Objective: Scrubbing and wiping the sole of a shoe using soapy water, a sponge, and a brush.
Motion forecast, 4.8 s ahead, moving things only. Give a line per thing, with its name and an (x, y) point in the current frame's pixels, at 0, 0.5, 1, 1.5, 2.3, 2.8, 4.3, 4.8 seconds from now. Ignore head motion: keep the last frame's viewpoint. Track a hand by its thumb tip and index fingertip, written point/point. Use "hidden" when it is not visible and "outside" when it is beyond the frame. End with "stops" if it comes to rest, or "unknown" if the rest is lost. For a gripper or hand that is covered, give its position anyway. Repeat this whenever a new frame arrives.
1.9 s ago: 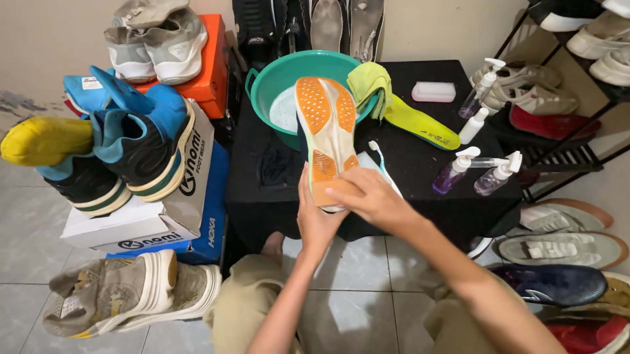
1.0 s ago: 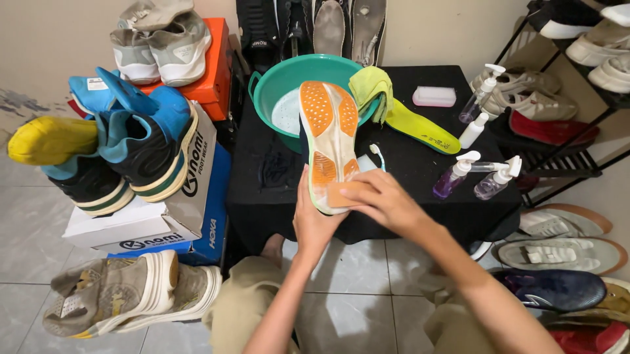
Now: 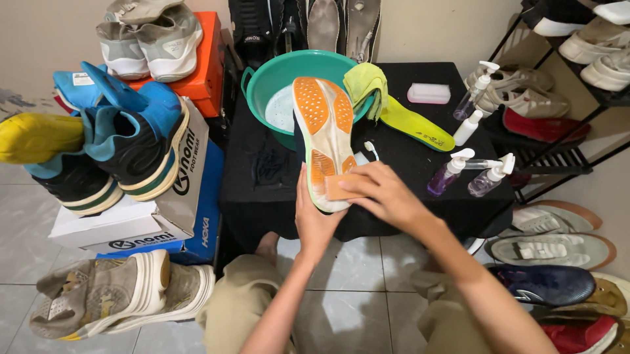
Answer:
wooden scrub brush: (348, 186) (333, 190) (335, 189) (350, 189) (355, 190) (372, 187) (377, 182) (376, 182)
right hand: (349, 201)/(344, 187) (337, 202)/(334, 191) (339, 202)/(333, 190) (351, 204)/(344, 191) (355, 206)/(352, 193) (374, 203)/(370, 189) (381, 199)/(375, 184) (377, 198)/(373, 182)

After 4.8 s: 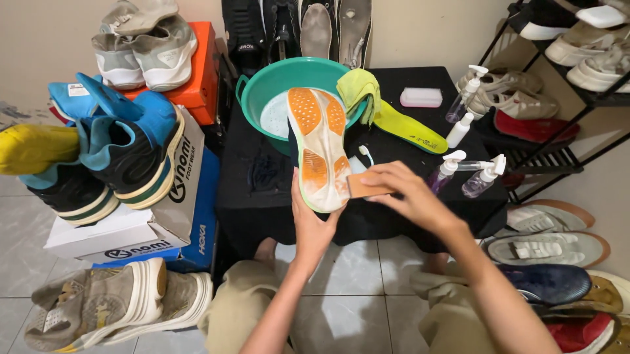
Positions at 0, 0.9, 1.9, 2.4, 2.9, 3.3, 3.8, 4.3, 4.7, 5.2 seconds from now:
wooden scrub brush: (369, 184) (355, 183) (362, 181) (366, 174) (372, 167) (361, 176) (366, 166) (360, 170) (358, 168) (364, 161)
right hand: (371, 200)/(366, 184) (355, 199)/(351, 183) (363, 199)/(358, 183) (366, 192)/(362, 175) (368, 182)/(365, 165) (359, 191)/(355, 175) (362, 182)/(360, 164) (357, 185)/(355, 169) (354, 184)/(352, 166) (360, 176)/(360, 156)

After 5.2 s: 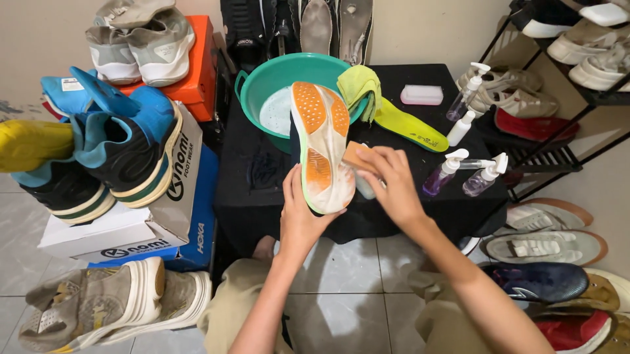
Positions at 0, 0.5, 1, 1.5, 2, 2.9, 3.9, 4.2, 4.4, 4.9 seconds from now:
wooden scrub brush: (363, 159) (349, 177) (365, 161) (354, 175) (353, 181) (369, 175) (368, 184) (342, 201) (341, 184) (334, 198)
right hand: (358, 174)/(359, 155) (346, 194)/(344, 175) (360, 175)/(360, 158) (348, 191)/(347, 174) (347, 198)/(349, 180) (363, 191)/(363, 170) (364, 199)/(361, 181) (337, 217)/(334, 199) (339, 202)/(335, 183) (333, 215)/(326, 196)

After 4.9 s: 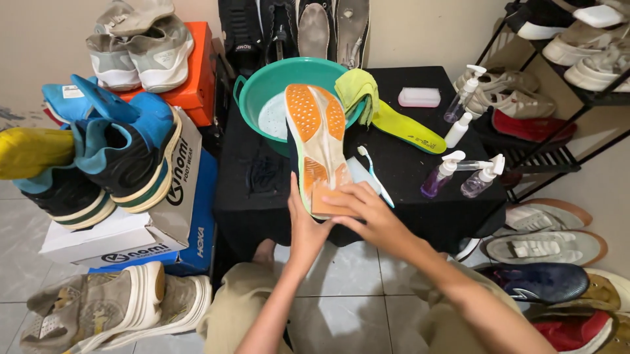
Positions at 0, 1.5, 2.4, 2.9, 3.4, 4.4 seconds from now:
wooden scrub brush: (334, 203) (400, 169) (404, 177) stops
spray bottle of deep purple liquid: (440, 176) (440, 176) (448, 176) (354, 173) (353, 175) (360, 166)
left hand: (343, 216)/(291, 172) (356, 209)/(311, 195) (354, 215)/(315, 196) (354, 212)/(311, 200) (356, 211)/(318, 204) (356, 209)/(318, 203)
right hand: (333, 219)/(326, 200) (394, 184)/(397, 160) (438, 162)/(444, 165) (346, 174)/(338, 143) (348, 176)/(341, 144) (352, 168)/(340, 143)

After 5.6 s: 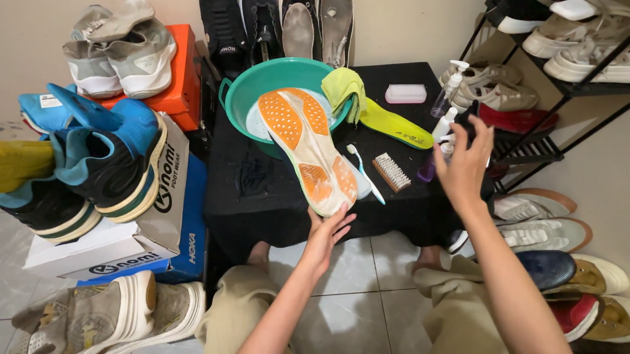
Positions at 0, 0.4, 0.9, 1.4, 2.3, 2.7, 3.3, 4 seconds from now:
wooden scrub brush: (392, 172) (388, 170) (383, 165) (344, 169) (327, 192) (335, 188) (328, 193) (329, 189)
right hand: (435, 144)/(453, 126) (384, 184)/(386, 153) (385, 185)/(394, 163) (353, 168)/(345, 152) (324, 206)/(324, 191) (331, 200)/(334, 187) (325, 206)/(321, 188) (324, 201)/(320, 181)

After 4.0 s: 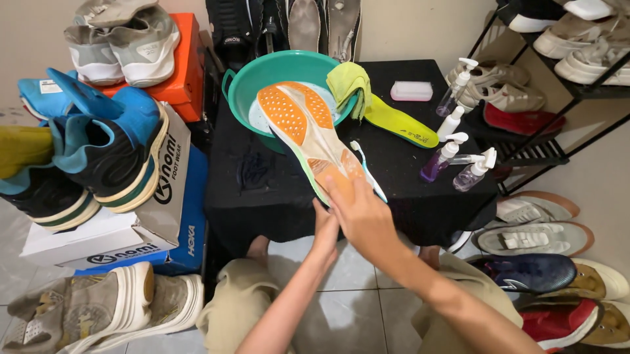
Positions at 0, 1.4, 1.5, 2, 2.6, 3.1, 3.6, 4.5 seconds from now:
wooden scrub brush: (335, 186) (332, 177) (348, 166) (330, 176) (329, 172) (337, 157) (322, 168) (329, 163)
left hand: (343, 195)/(317, 190) (351, 199)/(318, 191) (354, 200)/(321, 191) (355, 197)/(321, 192) (347, 198)/(314, 194) (356, 203)/(323, 193) (347, 201)/(315, 197) (347, 205)/(313, 198)
right hand: (329, 197)/(324, 177) (328, 189)/(329, 169) (340, 177)/(346, 160) (325, 190)/(324, 168) (328, 185)/(330, 163) (330, 171)/(333, 152) (317, 182)/(312, 156) (323, 179)/(327, 161)

